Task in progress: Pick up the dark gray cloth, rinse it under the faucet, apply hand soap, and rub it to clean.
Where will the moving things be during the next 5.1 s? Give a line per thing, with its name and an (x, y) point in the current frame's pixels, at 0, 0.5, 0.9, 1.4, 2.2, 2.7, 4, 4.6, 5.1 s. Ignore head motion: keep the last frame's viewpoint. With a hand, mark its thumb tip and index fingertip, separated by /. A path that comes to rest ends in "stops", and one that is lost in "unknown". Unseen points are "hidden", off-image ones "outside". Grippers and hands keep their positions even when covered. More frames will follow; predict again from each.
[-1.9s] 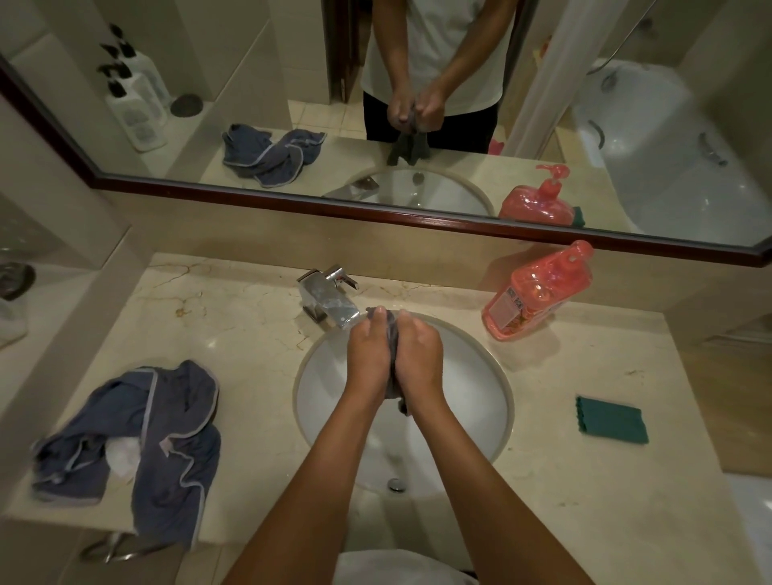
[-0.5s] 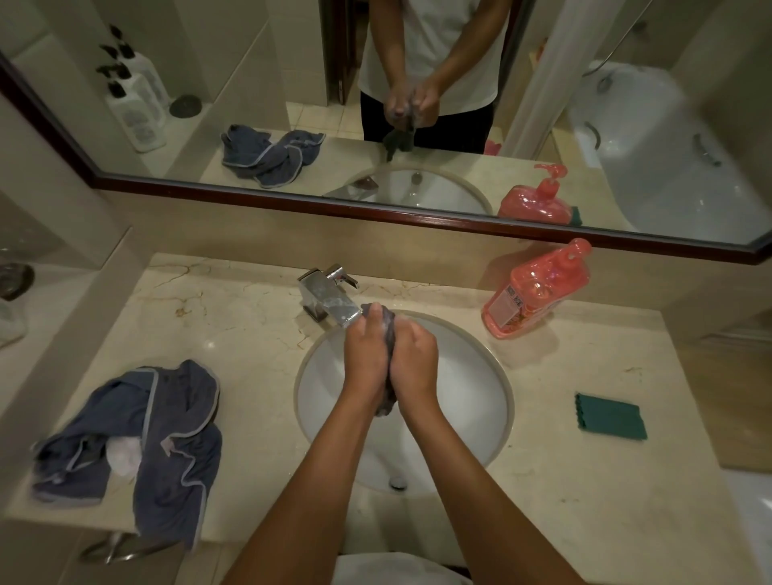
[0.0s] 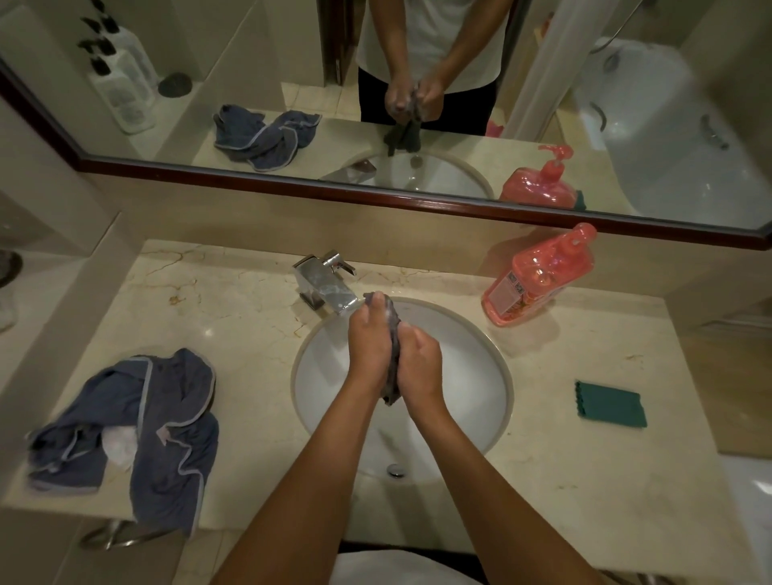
dark gray cloth: (393, 347) (406, 344) (437, 362) (424, 351) (420, 340) (421, 338) (432, 329) (436, 321) (433, 316)
left hand: (377, 293)/(394, 316) (395, 290)/(411, 314) (421, 305)/(435, 339) (419, 309)/(429, 319) (402, 290)/(421, 325) (404, 294)/(422, 326) (420, 293)/(440, 322) stops
right hand: (404, 327)/(393, 349) (416, 323)/(399, 339) (451, 283)/(446, 302) (445, 303)/(420, 323) (436, 298)/(417, 319) (433, 310)/(422, 334) (446, 288)/(434, 317) stops

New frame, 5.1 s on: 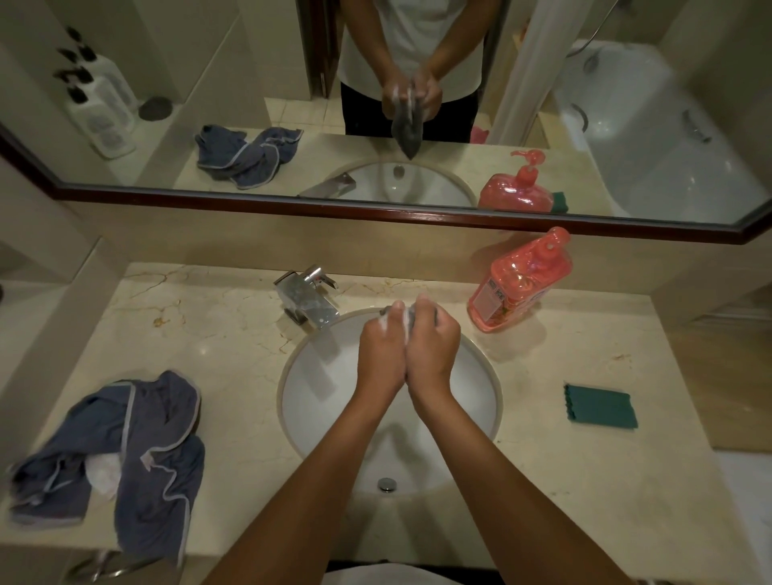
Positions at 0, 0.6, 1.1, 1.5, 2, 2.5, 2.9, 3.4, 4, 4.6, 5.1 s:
dark gray cloth: (408, 328) (380, 320) (389, 320) (388, 331) (391, 343) (397, 339) (388, 319) (400, 322) (403, 351) (388, 337) (394, 350)
left hand: (395, 301)/(415, 329) (364, 283)/(369, 285) (381, 299)/(377, 301) (367, 287)/(398, 321) (362, 282)/(385, 312) (383, 290)/(404, 309) (358, 285)/(381, 295) (367, 299)/(365, 319) (410, 322)/(412, 333) (392, 315)/(385, 300) (380, 314)/(378, 311)
right hand: (422, 300)/(410, 327) (393, 330)/(376, 330) (410, 298)/(404, 293) (404, 295)/(384, 327) (416, 308)/(399, 340) (408, 308)/(393, 334) (379, 323)/(378, 306) (404, 283)/(390, 286) (415, 275)/(408, 292) (419, 303)/(398, 302) (418, 307)/(402, 316)

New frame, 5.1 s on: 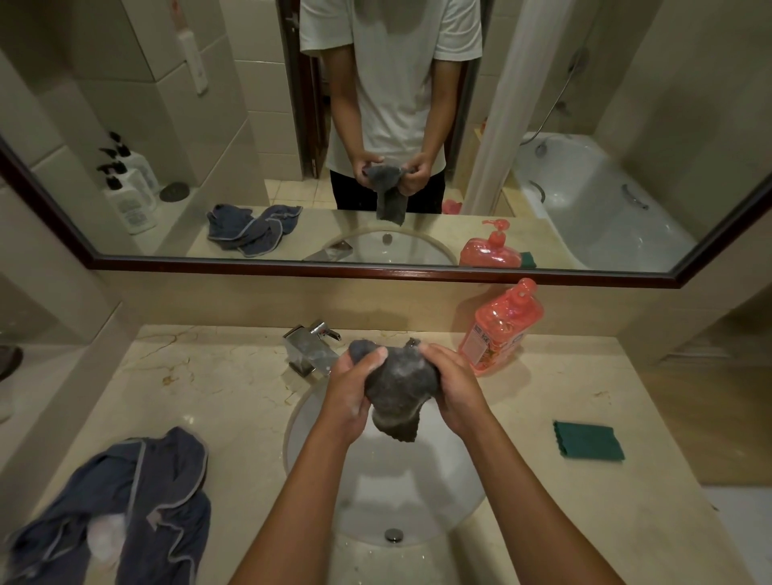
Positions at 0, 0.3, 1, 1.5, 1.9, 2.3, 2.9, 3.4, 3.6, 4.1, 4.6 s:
dark gray cloth: (399, 384) (402, 389) (391, 383) (395, 391) (401, 398) (386, 391) (390, 378) (387, 372) (388, 369) (395, 387) (396, 384)
left hand: (386, 352)/(384, 351) (379, 336)/(394, 345) (377, 335)/(395, 351) (381, 333)/(392, 338) (398, 338)/(411, 345) (372, 332)/(380, 335) (377, 337)/(388, 346) (358, 328)/(371, 332) (361, 320)/(382, 333) (380, 336)/(398, 343) (388, 336)/(399, 342)
right hand: (418, 345)/(405, 354) (417, 337)/(407, 361) (406, 348)/(395, 375) (409, 349)/(397, 375) (410, 342)/(392, 365) (393, 344)/(380, 356) (405, 330)/(388, 346) (406, 339)/(394, 346) (408, 327)/(398, 337) (408, 334)/(397, 354) (415, 330)/(401, 347)

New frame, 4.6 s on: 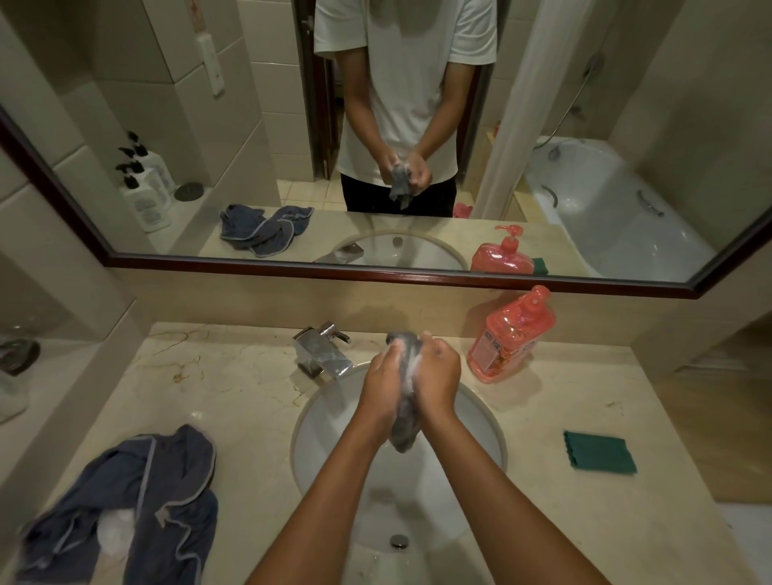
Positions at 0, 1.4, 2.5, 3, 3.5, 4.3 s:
dark gray cloth: (407, 390) (410, 384) (413, 393) (417, 374) (394, 385) (403, 397)
left hand: (399, 341)/(410, 347) (406, 359)/(399, 351) (395, 350)/(411, 362) (403, 359)/(424, 369) (387, 358)/(403, 357) (390, 352)/(406, 355)
right hand: (427, 336)/(412, 353) (425, 343)/(423, 343) (428, 349)/(412, 360) (437, 332)/(421, 338) (406, 350)/(388, 358) (407, 352)/(386, 362)

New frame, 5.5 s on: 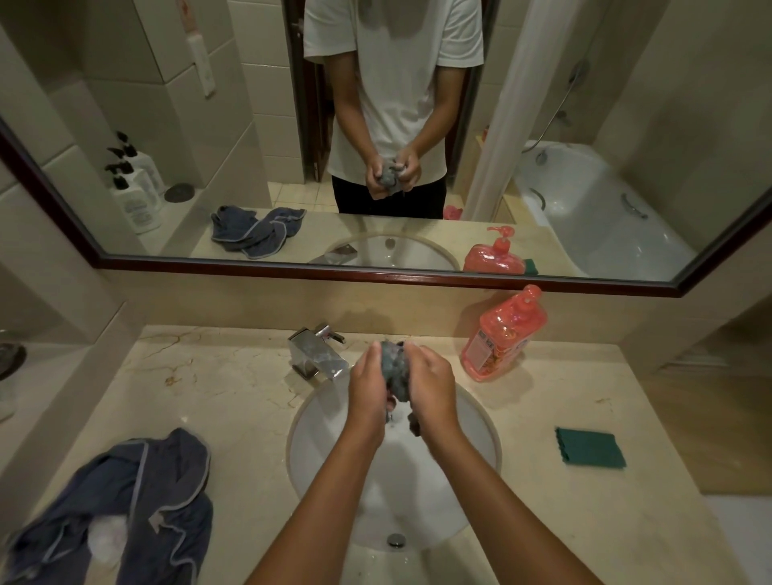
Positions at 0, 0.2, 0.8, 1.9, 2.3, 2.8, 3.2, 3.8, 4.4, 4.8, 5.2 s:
dark gray cloth: (396, 372) (401, 370) (393, 376) (391, 376) (384, 379) (394, 367) (377, 378) (369, 394) (392, 400) (416, 405) (408, 404)
left hand: (374, 344)/(395, 357) (386, 344)/(405, 355) (382, 341)/(404, 359) (375, 341)/(389, 352) (362, 337)/(382, 343) (365, 349)/(396, 361) (359, 352)/(363, 353) (358, 357)/(372, 377) (372, 376)/(395, 383) (409, 382)/(420, 406) (380, 375)/(395, 394)
right hand: (412, 342)/(397, 365) (416, 336)/(401, 359) (405, 346)/(387, 367) (404, 339)/(392, 369) (396, 342)/(369, 352) (417, 336)/(390, 337) (388, 347)/(374, 364) (374, 363)/(363, 371) (398, 382)/(392, 383) (413, 379)/(400, 386) (409, 380)/(409, 390)

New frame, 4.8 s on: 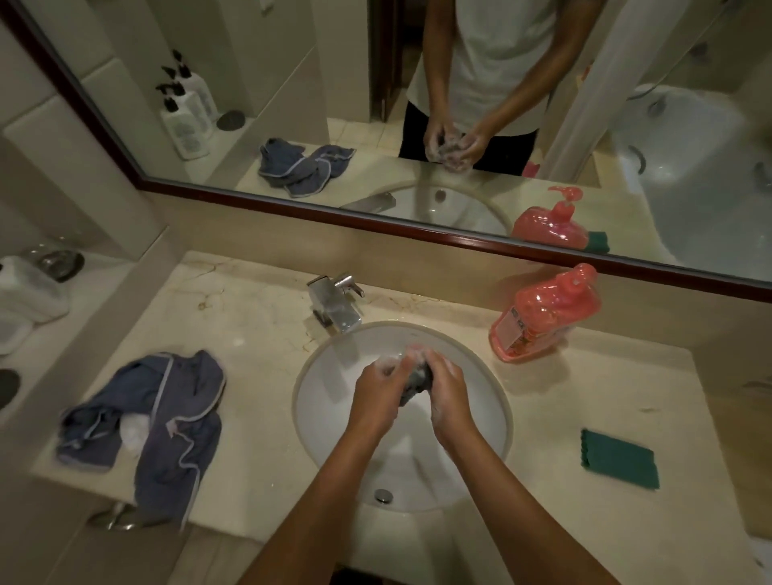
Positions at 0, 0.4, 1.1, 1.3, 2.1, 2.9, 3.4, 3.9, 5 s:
dark gray cloth: (415, 376) (407, 374) (383, 373) (368, 370) (351, 356) (354, 362) (362, 375) (370, 368) (350, 365)
left hand: (411, 351)/(419, 379) (382, 338)/(395, 360) (364, 343)/(372, 356) (348, 352)/(359, 358) (342, 344)/(346, 350) (341, 351)/(348, 351) (348, 346)/(360, 351) (356, 343)/(363, 345) (340, 353)/(344, 347)
right hand: (417, 349)/(402, 353) (413, 348)/(411, 359) (389, 338)/(380, 355) (382, 335)/(376, 350) (360, 294)/(359, 303) (356, 343)/(351, 344) (361, 349)/(355, 357) (367, 353)/(364, 355) (354, 341)/(348, 353)

